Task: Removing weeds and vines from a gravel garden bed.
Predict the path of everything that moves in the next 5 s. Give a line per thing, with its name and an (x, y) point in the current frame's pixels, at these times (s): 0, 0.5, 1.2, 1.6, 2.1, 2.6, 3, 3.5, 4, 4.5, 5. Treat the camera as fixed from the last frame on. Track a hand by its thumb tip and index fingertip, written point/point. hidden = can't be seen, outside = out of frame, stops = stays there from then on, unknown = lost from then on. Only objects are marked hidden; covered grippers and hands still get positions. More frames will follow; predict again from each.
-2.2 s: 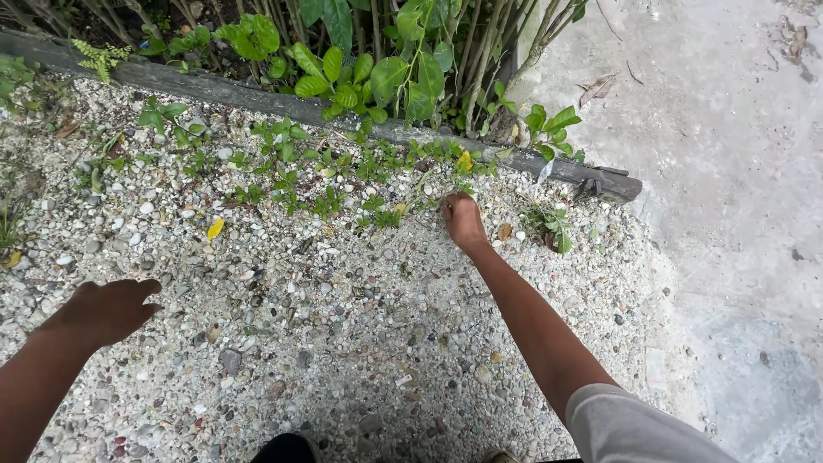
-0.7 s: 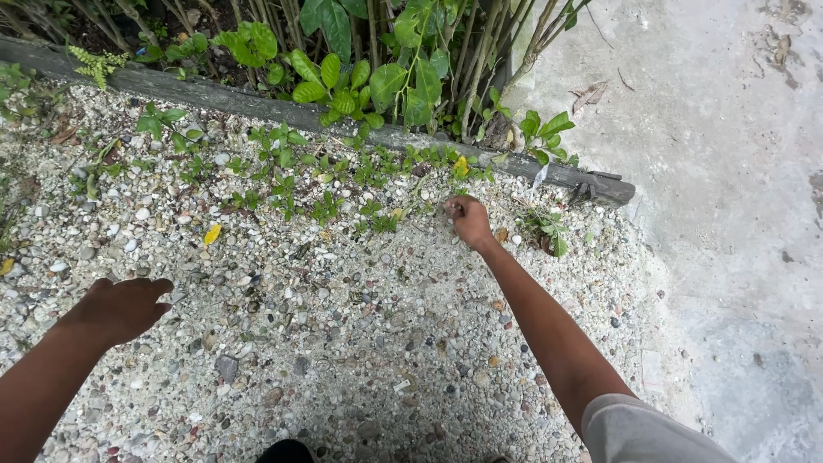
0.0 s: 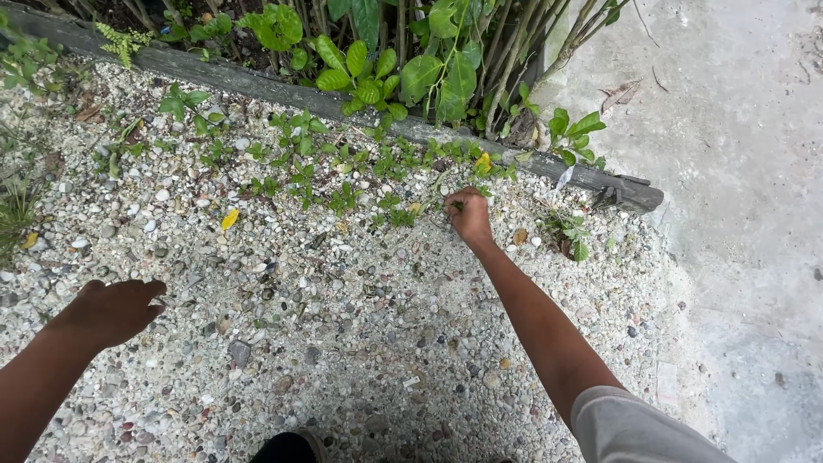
handful of tiny weed sprigs: (458, 206) (466, 199) (445, 211) (467, 203) (500, 248) (490, 257) (511, 233) (476, 223) (473, 225) (506, 214) (571, 213)
left hand: (161, 307)/(159, 289) (158, 308)/(161, 286) (162, 309)/(161, 290) (165, 311)/(167, 290) (185, 292)/(188, 271) (196, 288)/(199, 268) (194, 287)/(195, 270) (186, 293)/(187, 273) (309, 252)/(330, 241) (397, 222)/(416, 208) (404, 224)/(417, 210)
right hand: (450, 207)/(445, 207) (458, 200)/(456, 199) (442, 215)/(437, 213) (457, 207)/(456, 204) (482, 253)/(481, 249) (478, 259)/(479, 259) (499, 235)/(495, 232) (466, 227)/(466, 220) (471, 230)/(469, 230) (496, 212)/(496, 210) (567, 214)/(568, 211)

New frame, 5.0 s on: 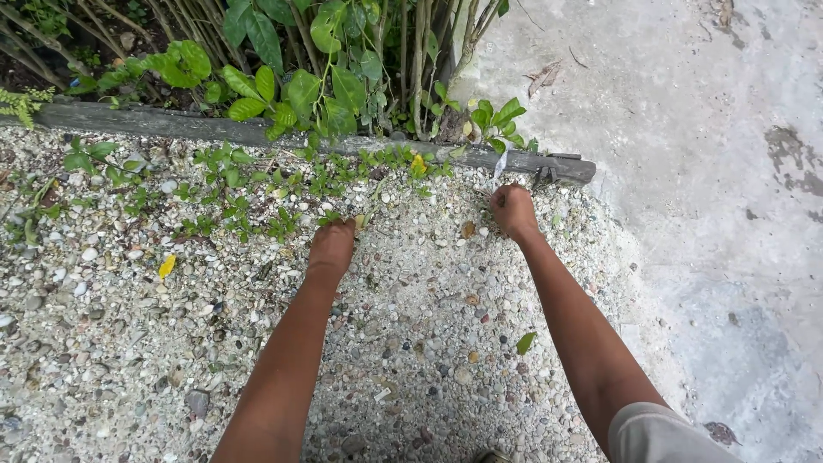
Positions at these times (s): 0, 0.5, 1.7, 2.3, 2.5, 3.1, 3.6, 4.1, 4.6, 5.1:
left hand: (334, 241)/(346, 225) (336, 241)/(347, 228) (333, 239)/(343, 230) (339, 232)/(341, 231) (341, 234)/(342, 233) (343, 236)/(339, 233) (324, 230)/(328, 231) (344, 238)/(328, 226) (321, 241)/(330, 234) (319, 245)/(338, 233)
right hand: (496, 202)/(496, 200) (460, 197)/(458, 192) (429, 192)/(424, 196) (444, 188)/(437, 186) (474, 184)/(471, 184) (468, 185)/(466, 174) (438, 176)/(437, 159) (442, 175)/(441, 178) (445, 178)/(441, 180) (473, 176)/(469, 178)

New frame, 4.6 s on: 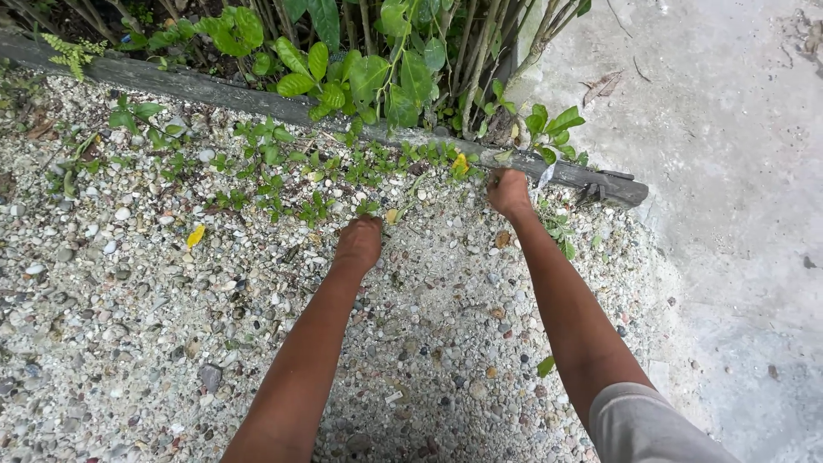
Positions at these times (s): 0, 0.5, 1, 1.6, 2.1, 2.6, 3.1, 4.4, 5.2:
small leafy weed seedling: (368, 207) (368, 207) (368, 207) (368, 207) (358, 226) (365, 224) (375, 223) (376, 222) hidden
left hand: (365, 233)/(373, 228) (361, 237)/(380, 228) (377, 222)/(379, 218) (329, 225)/(328, 223) (350, 240)/(349, 224) (329, 242)/(343, 224) (332, 240)/(338, 237) (334, 248)/(337, 238) (340, 240)/(343, 239)
right hand: (494, 186)/(490, 187) (525, 188)/(519, 189) (545, 199)/(555, 191) (395, 230)/(388, 219) (370, 231)/(343, 217) (376, 224)/(359, 219) (377, 228)/(372, 228) stops

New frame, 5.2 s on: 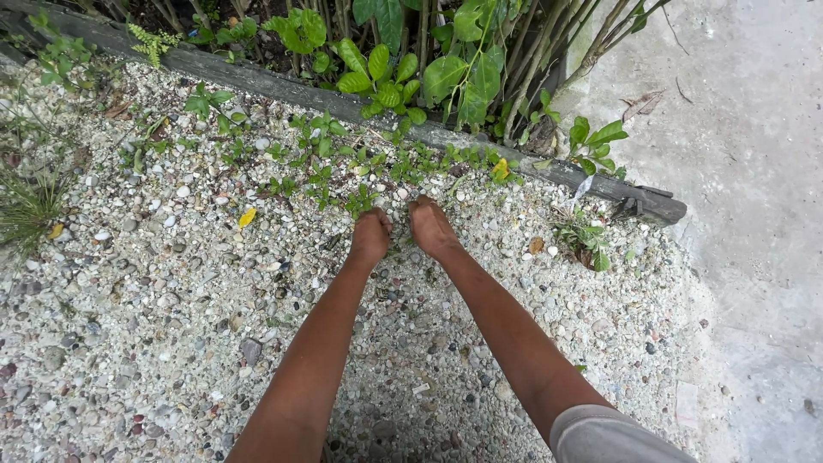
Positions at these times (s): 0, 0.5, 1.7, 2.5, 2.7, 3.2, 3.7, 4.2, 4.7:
small leafy weed seedling: hidden hidden (416, 238) (459, 221) (460, 221) (487, 209) (510, 194) (509, 196) (521, 184)
left hand: (381, 228)/(385, 226) (381, 243)/(382, 235) (379, 249)/(373, 241) (383, 234)/(379, 232) (384, 241)/(378, 229) (373, 233)/(381, 220) (383, 216)/(381, 213) (393, 218)/(395, 220) (418, 218)/(417, 209)
right hand: (422, 221)/(414, 215) (421, 226)/(412, 211) (411, 244)/(407, 236) (443, 220)/(445, 220) (446, 222)/(445, 222) (479, 206)/(478, 204) (500, 198)/(506, 187) (504, 196)/(505, 199) (513, 180)/(510, 180)

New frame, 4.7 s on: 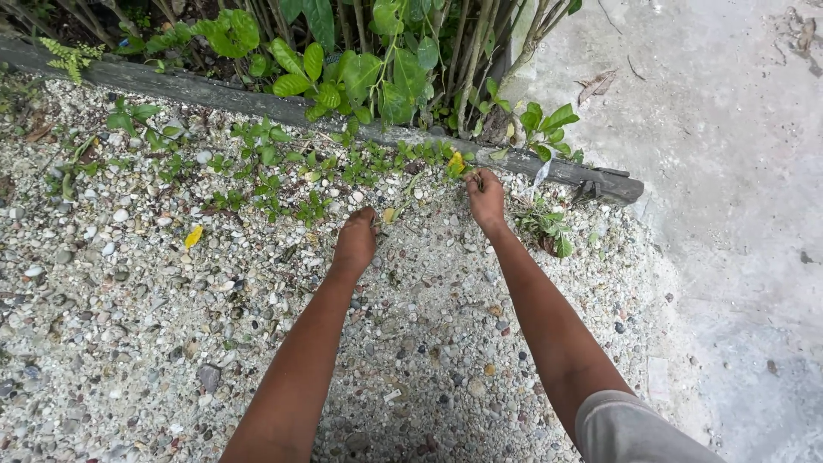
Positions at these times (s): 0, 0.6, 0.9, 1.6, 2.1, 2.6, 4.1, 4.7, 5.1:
small leafy weed seedling: (477, 181) (462, 170) (460, 174) (503, 160) (546, 203) hidden hidden hidden hidden
left hand: (373, 226)/(372, 216) (363, 240)/(382, 228) (381, 229)/(379, 222) (361, 226)/(374, 217) (388, 222)/(381, 225) (505, 215)/(500, 213) (393, 183)/(382, 177) (365, 175)/(357, 162) (360, 165)/(356, 162)
right hand: (468, 179)/(466, 179) (454, 174)/(459, 160) (457, 174)/(460, 167) (499, 166)/(510, 158) (538, 196)/(542, 193) (606, 186)/(599, 185) (542, 191)/(542, 184) (492, 177)/(489, 167) (505, 150)/(504, 138)

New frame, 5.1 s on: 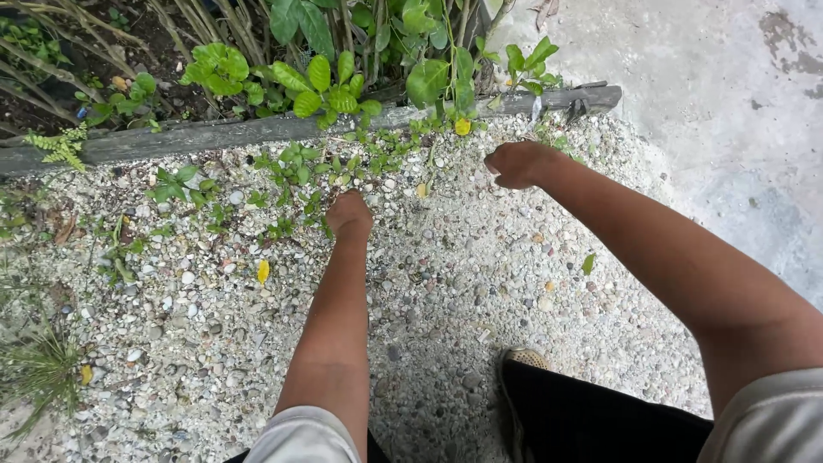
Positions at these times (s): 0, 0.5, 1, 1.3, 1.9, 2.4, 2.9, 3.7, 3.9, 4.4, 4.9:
bright yellow leaf: (463, 126) (463, 126) (463, 126) (463, 126) (463, 126) (463, 126) (463, 126) (463, 126) (463, 126) (505, 173) hidden
left hand: (355, 210)/(351, 206) (348, 216)/(347, 211) (372, 231)/(372, 226) (393, 239)/(393, 231) (390, 246)/(391, 238) (387, 259)/(387, 255) (382, 257)/(384, 256) (382, 258)/(382, 255) (383, 259)/(384, 254) (392, 251)/(395, 247) (435, 180)/(420, 178)
right hand: (494, 185)/(493, 172) (518, 173)/(518, 170) (483, 210)/(481, 189) (489, 209)/(487, 203) (507, 196)/(500, 187) (507, 202)/(493, 197) (501, 195)/(500, 189) (546, 196)/(537, 194) (556, 198)/(551, 195) (492, 202)/(483, 205) (488, 193)/(484, 175)

